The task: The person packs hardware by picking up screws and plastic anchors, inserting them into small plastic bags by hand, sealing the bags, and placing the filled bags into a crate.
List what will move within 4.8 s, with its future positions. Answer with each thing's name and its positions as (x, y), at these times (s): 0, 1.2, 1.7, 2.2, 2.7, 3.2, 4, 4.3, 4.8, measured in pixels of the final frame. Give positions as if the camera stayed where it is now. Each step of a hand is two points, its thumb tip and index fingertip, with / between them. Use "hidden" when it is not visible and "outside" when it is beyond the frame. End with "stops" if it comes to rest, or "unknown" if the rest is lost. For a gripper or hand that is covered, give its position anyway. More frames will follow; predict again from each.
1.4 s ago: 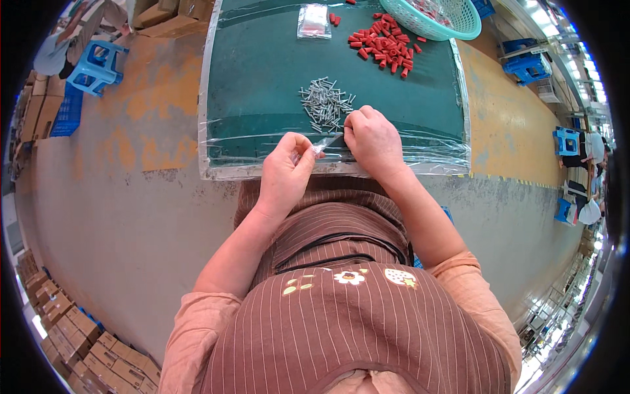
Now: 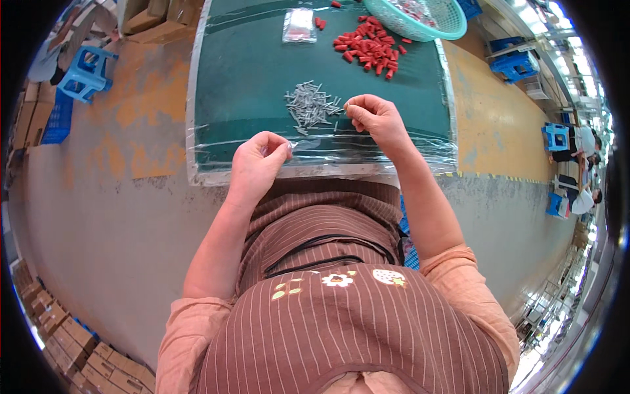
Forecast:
small clear plastic bag: (301, 148) (350, 134) (353, 133) (358, 133) (363, 132) (363, 131) (345, 132) stops
pinch of silver screws: (345, 107) (348, 122) (354, 121) (358, 124) hidden hidden hidden hidden hidden
red plastic anchor: hidden hidden hidden hidden hidden hidden (378, 71) (375, 79) (370, 94)
left hand: (290, 147)/(289, 149) (346, 128)/(340, 128) (349, 126)/(344, 128) (353, 126)/(347, 127) (353, 126)/(347, 128) (352, 126)/(348, 126) (333, 126)/(332, 128) stops
right hand: (349, 112)/(347, 110) (356, 130)/(353, 124) (358, 125)/(355, 122) (367, 127)/(362, 123) (376, 122)/(368, 112) (378, 132)/(374, 118) (375, 75)/(381, 68) (374, 90)/(373, 87) (379, 91)/(381, 90)

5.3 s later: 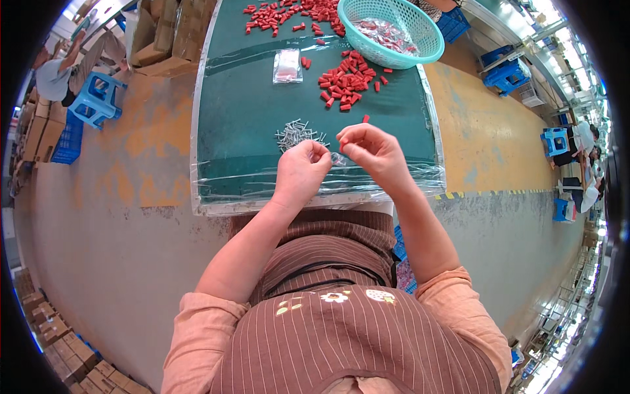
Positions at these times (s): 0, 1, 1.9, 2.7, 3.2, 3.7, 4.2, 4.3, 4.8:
small clear plastic bag: (338, 160) (338, 160) (341, 165) (351, 172) (353, 180) (351, 177) (353, 173) (354, 172) (362, 176)
red plastic anchor: (343, 148) (340, 161) hidden hidden hidden hidden hidden hidden hidden
red plastic anchor: hidden (363, 125) (340, 157) hidden hidden hidden hidden hidden hidden
left hand: (328, 158)/(325, 158) (327, 159)/(325, 160) (335, 157)/(331, 158) (346, 174)/(345, 173) (344, 178)/(343, 179) (341, 179)/(340, 180) (348, 173)/(347, 171) (348, 172)/(347, 171) (360, 176)/(359, 176)
right hand: (348, 147)/(345, 141) (364, 134)/(364, 126) (350, 165)/(350, 154) (358, 180)/(360, 174) (367, 189)/(361, 175) (367, 182)/(368, 172) (365, 174)/(364, 172) (367, 174)/(366, 172) (369, 177)/(369, 174)

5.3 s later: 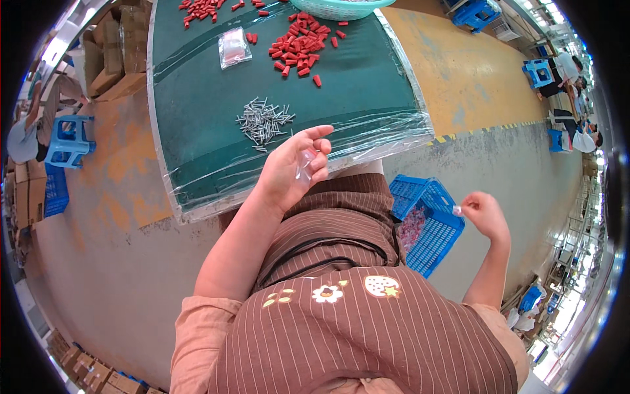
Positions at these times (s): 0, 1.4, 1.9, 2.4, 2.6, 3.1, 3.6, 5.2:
small clear plastic bag: hidden (325, 148) (333, 135) (323, 139) (321, 140) (320, 147) (311, 139) (305, 150)
left hand: (312, 140)/(330, 130) (314, 137)/(324, 140) (297, 144)/(303, 139) (302, 133)/(308, 140) (306, 135)/(314, 129) (315, 150)/(313, 150) (309, 145)/(308, 145) (310, 155)/(307, 156)
right hand: (462, 205)/(464, 205) (334, 144)/(337, 146) (340, 129)/(340, 125) (333, 139)/(327, 125) (335, 143)/(327, 129) (330, 144)/(323, 133) (319, 139)/(324, 132) (318, 154)/(318, 148)

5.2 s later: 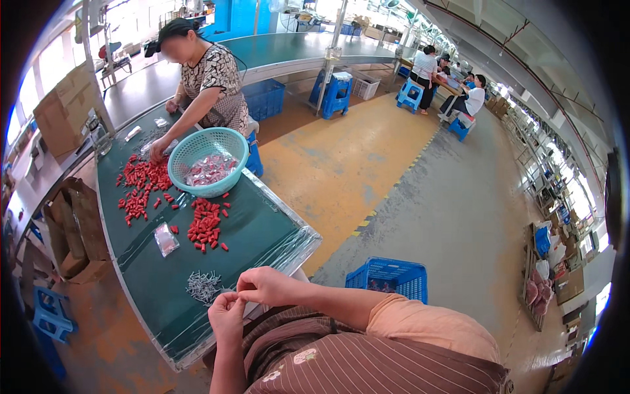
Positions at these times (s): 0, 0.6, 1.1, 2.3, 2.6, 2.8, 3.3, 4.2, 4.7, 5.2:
small clear plastic bag: (237, 295) (228, 303) (228, 303) (158, 281) (158, 283) (157, 283) (154, 281) (155, 283) (149, 275) (151, 281)
handful of red anchors: hidden hidden hidden (133, 210) (136, 199) (149, 194) (196, 213) hidden hidden hidden
handful of red anchors: hidden hidden hidden hidden hidden hidden hidden (180, 189) (203, 226) hidden
left hand: (244, 296)/(242, 298) (234, 306)/(232, 306) (231, 303)/(229, 305) (158, 291)/(156, 292) (160, 291)/(156, 293) (159, 290)/(155, 292) (156, 289)/(153, 291) (156, 290)/(154, 292) (150, 283)/(147, 284) (152, 287)/(150, 289)
right hand: (244, 293)/(244, 290) (233, 306)/(232, 301) (233, 300)/(234, 296) (133, 242)/(129, 234) (134, 223)/(133, 217) (148, 217)/(147, 213) (192, 229)/(192, 227) (177, 203)/(178, 199) (201, 232)/(201, 228) (187, 267)/(186, 262)

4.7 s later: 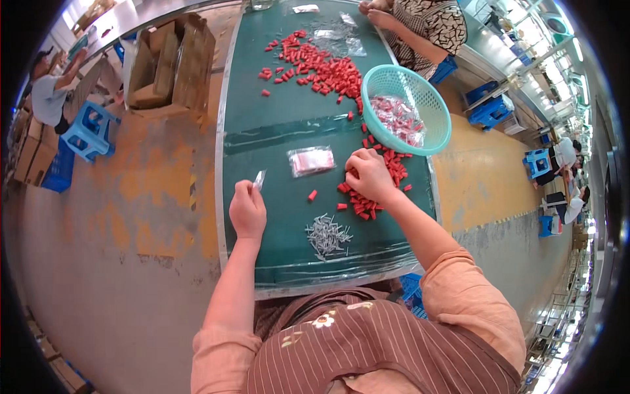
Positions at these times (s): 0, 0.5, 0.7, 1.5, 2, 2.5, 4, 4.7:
small clear plastic bag: (259, 180) (256, 187) (256, 182) (324, 259) (310, 259) (315, 252) (350, 248) (356, 249)
pinch of silver screws: hidden hidden hidden hidden (325, 227) (329, 225) (352, 251) hidden
left hand: (255, 190)/(250, 189) (253, 194)/(249, 195) (253, 188)/(248, 190) (319, 256)/(317, 260) (302, 260)/(301, 262) (308, 257)/(306, 258) (345, 250)/(340, 251) (352, 250)/(349, 252)
right hand: (349, 176)/(351, 173) (309, 199)/(312, 194) (344, 197)/(345, 194) (332, 257)/(331, 253) (327, 235)/(331, 230) (333, 231)/(332, 225) (363, 250)/(361, 246) (363, 258)/(359, 253)

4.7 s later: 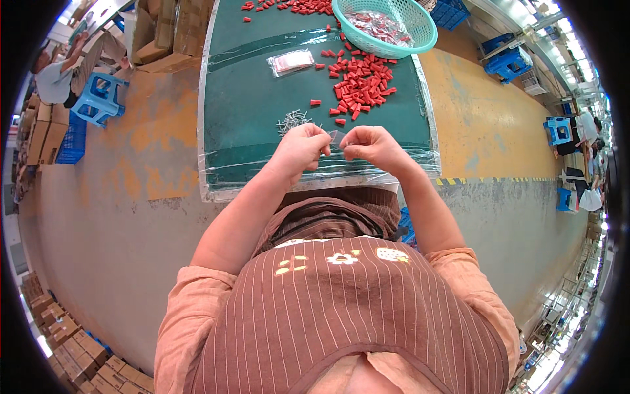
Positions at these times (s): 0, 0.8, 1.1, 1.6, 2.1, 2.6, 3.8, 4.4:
small clear plastic bag: (337, 141) (313, 143) (330, 138) (338, 143) (342, 140) (352, 134) (354, 147) (357, 149)
few red plastic anchors: hidden (339, 105) (339, 116) (338, 140) (341, 140) (353, 132) hidden (358, 150)
left hand: (329, 139)/(327, 142) (308, 142)/(304, 145) (321, 140)/(318, 145) (337, 138)/(331, 142) (339, 140)/(334, 143) (347, 134)/(337, 133) (351, 152)/(349, 152) (352, 149)/(349, 149)
right hand: (346, 153)/(342, 147) (338, 126)/(337, 121) (353, 125)/(356, 123) (344, 140)/(347, 139) (351, 144)/(354, 139) (362, 141)/(356, 133) (358, 150)/(359, 141) (365, 149)/(369, 137)

